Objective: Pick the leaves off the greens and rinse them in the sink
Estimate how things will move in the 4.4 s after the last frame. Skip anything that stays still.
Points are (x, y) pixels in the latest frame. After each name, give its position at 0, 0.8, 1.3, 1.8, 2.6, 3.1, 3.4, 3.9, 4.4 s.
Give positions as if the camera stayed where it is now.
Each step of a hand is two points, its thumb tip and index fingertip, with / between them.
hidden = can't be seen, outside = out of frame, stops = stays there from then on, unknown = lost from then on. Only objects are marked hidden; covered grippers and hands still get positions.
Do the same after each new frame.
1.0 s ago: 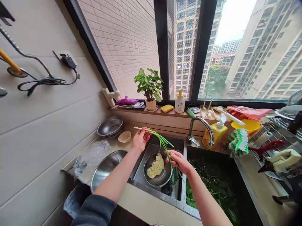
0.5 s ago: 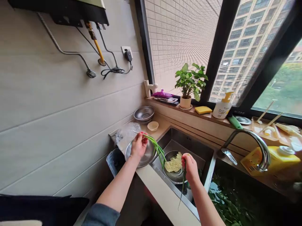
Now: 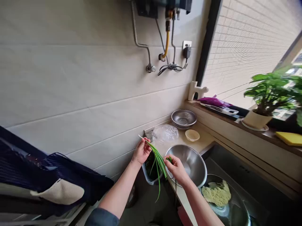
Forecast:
bunch of green onions: (156, 155) (138, 145) (173, 117) (176, 119) stops
large steel mixing bowl: (187, 165) (187, 165) (187, 165) (180, 164) outside outside outside outside outside
left hand: (145, 139)/(146, 140) (132, 132)/(133, 132) (185, 118)/(185, 115) (173, 158)/(171, 159) outside outside outside outside outside
right hand: (164, 160)/(164, 163) (147, 165)/(145, 167) unknown

